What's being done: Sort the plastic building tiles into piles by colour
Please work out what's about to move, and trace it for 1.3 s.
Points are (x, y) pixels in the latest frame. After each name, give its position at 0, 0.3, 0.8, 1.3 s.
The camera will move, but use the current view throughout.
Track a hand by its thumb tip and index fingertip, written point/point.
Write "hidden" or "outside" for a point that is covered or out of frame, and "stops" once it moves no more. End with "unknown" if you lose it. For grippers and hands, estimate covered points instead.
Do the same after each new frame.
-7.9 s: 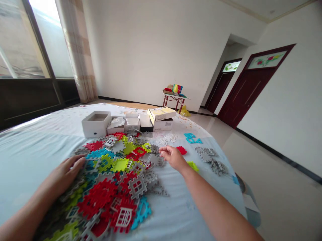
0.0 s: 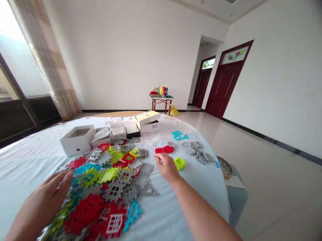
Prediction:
small grey tile: hidden hidden (171, 142) (184, 141)
left hand: (69, 180)/(73, 175) (91, 181)/(94, 174) unknown
right hand: (158, 159)/(154, 156) (160, 153)/(155, 150) (175, 144)/(172, 145) (183, 144)/(181, 141)

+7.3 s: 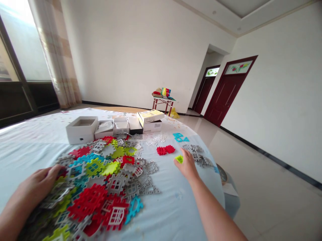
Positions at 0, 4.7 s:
right hand: (176, 160)/(179, 149) (144, 166)/(145, 162)

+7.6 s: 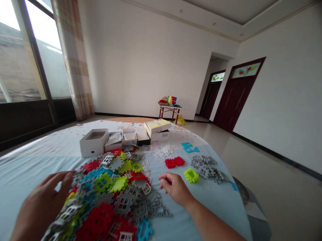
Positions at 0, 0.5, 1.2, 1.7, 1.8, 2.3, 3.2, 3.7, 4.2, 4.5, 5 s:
small white window piece: (145, 165) (147, 161) (157, 151) hidden hidden hidden hidden hidden hidden hidden hidden
small white window piece: hidden hidden (146, 161) (146, 161) (146, 160) (146, 156) (154, 147) hidden hidden hidden hidden
left hand: (78, 178)/(79, 175) (149, 170)/(149, 167) (158, 151)/(155, 149) (148, 160)/(146, 159) (147, 163)/(146, 161) (145, 159)/(144, 160) (154, 150)/(152, 148) (148, 161)/(146, 160) unknown

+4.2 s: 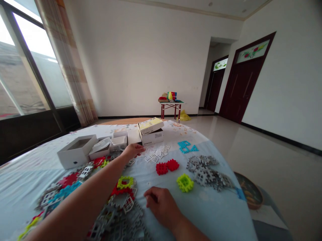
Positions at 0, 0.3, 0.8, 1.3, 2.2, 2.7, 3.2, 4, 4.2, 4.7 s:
lime green square frame tile: (125, 182) (125, 182) (125, 182) (125, 182) (125, 182) (125, 182) (125, 182) (125, 185) (130, 179) (169, 193)
grey gear-edged tile: hidden hidden hidden hidden (149, 181) (197, 162) hidden hidden hidden hidden
right hand: (149, 197)/(144, 197) (150, 198)/(144, 197) (150, 198)/(144, 198) (150, 197)/(144, 196) (153, 204)/(146, 202) (152, 203)/(149, 203) (152, 202)/(147, 202) (152, 198)/(149, 196) (153, 197)/(150, 195) (192, 171)/(189, 167)

